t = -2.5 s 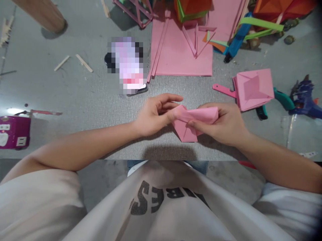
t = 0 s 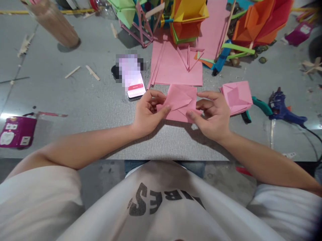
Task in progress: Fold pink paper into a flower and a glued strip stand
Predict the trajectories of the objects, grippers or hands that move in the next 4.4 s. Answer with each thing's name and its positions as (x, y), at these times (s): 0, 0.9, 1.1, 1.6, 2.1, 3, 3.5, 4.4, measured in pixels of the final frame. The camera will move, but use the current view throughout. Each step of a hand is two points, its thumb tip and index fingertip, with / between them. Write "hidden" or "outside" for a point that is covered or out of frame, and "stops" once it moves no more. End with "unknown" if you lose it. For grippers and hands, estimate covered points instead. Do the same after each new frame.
folded pink paper piece: (180, 104) (182, 107) (182, 107) (183, 111) (182, 109) (183, 112) (185, 117) (182, 104)
left hand: (176, 109)/(162, 101) (176, 116)/(167, 105) (178, 116)/(171, 109) (176, 110)/(174, 111) (166, 113)/(171, 114) (181, 118)/(177, 116) (180, 121)/(178, 122) (176, 116)/(177, 109)
right hand: (186, 112)/(195, 96) (188, 113)/(189, 109) (188, 114)/(190, 111) (187, 111)/(188, 110) (194, 113)/(189, 114) (181, 121)/(189, 101) (177, 121)/(178, 117) (185, 114)/(182, 113)

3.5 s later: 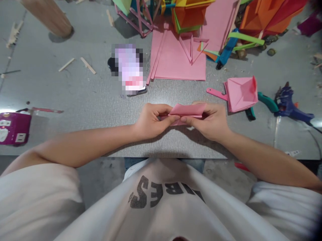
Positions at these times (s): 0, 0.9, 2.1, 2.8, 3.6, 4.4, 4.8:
folded pink paper piece: (187, 114) (184, 100) (185, 103) (184, 115) (184, 115) (182, 116) (184, 113)
left hand: (182, 118)/(179, 119) (176, 112)/(178, 105) (177, 108)/(171, 103) (172, 106)/(172, 109) (178, 115)/(177, 108) (178, 114)/(181, 115) (176, 111)/(177, 111)
right hand: (178, 118)/(179, 114) (187, 111)/(183, 109) (188, 112)/(189, 103) (198, 107)/(195, 109) (198, 119)/(192, 124) (186, 114)/(182, 116) (192, 111)/(188, 112)

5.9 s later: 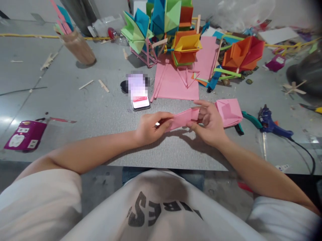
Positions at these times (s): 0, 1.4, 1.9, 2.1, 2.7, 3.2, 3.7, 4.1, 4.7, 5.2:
folded pink paper piece: (183, 118) (180, 129) (179, 128) (178, 128) (181, 129) (178, 130) (181, 123) (179, 123) (183, 122) (183, 123)
left hand: (172, 122)/(174, 119) (178, 134)/(179, 134) (177, 135)/(177, 132) (178, 135)/(179, 130) (176, 135)/(182, 132) (177, 134)/(179, 129) (175, 125)/(173, 124) (175, 125)/(175, 123) (171, 124)/(182, 119) (177, 122)/(180, 118)
right hand: (185, 124)/(190, 109) (185, 133)/(184, 130) (185, 130)/(182, 129) (186, 128)/(181, 129) (183, 130)/(182, 126) (183, 131)/(182, 131) (195, 123)/(196, 123) (186, 131)/(190, 123) (189, 126)/(180, 125) (187, 128)/(177, 121)

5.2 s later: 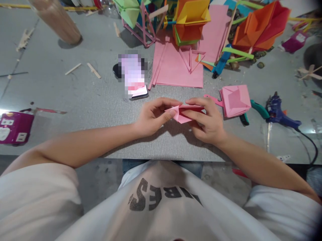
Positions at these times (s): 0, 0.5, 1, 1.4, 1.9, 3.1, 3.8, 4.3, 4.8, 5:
left hand: (178, 112)/(182, 107) (172, 113)/(171, 108) (174, 116)/(173, 111) (173, 114)/(175, 108) (174, 111)/(173, 106) (171, 113)/(174, 113) (177, 116)/(177, 117) (176, 119)/(176, 118) (173, 109)/(169, 112) (172, 103)/(167, 109)
right hand: (189, 119)/(179, 111) (184, 119)/(177, 116) (179, 122)/(176, 119) (181, 119)/(176, 120) (185, 117)/(177, 114) (185, 116)/(179, 115) (182, 118)/(181, 118) (181, 120)/(180, 119) (186, 114)/(189, 110) (188, 108)/(191, 107)

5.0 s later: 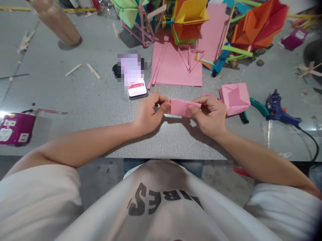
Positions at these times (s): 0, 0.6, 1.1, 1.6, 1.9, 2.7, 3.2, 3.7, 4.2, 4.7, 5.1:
folded pink paper piece: (182, 108) (183, 105) (181, 111) (172, 99) (173, 101) (178, 104) hidden hidden hidden hidden hidden
stack of folded pink papers: (235, 98) (235, 98) (235, 98) (238, 92) (234, 83) (205, 105) (191, 113) (186, 112) (178, 109) (171, 109) (170, 108)
left hand: (171, 102)/(167, 108) (172, 104)/(167, 104) (177, 111)/(170, 111) (174, 104)/(167, 100) (176, 108)/(173, 103) (175, 102)/(173, 110) (185, 121)/(184, 104) (186, 120)/(179, 109) (188, 119)/(176, 114) unknown
right hand: (188, 106)/(190, 106) (186, 104)/(195, 108) (227, 83)/(229, 90) (229, 90)/(239, 92) (249, 72)/(239, 73) (211, 106)/(207, 92) (200, 112)/(195, 105) (189, 105)/(192, 105) (178, 122)/(182, 115) (175, 117)/(186, 126) (171, 120)/(186, 129)

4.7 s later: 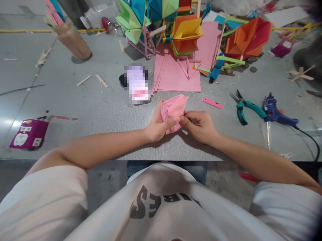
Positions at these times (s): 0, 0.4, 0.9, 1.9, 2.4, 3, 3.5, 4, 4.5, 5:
stack of folded pink papers: (174, 112) (172, 112) (173, 120) (172, 115) (164, 108) (168, 113) stops
smaller stack of folded pink papers: hidden hidden hidden (199, 110) (194, 112) (183, 115) stops
blue hot glue gun: (276, 112) (276, 112) (276, 112) (276, 112) (276, 112) (276, 112) (276, 112) (251, 109) (214, 105) (203, 118)
right hand: (177, 120)/(187, 128) (174, 123)/(187, 131) (168, 144)/(176, 128) (190, 137)/(211, 98) (190, 127)/(187, 98) (183, 121)/(181, 111) (282, 122)/(287, 107) unknown

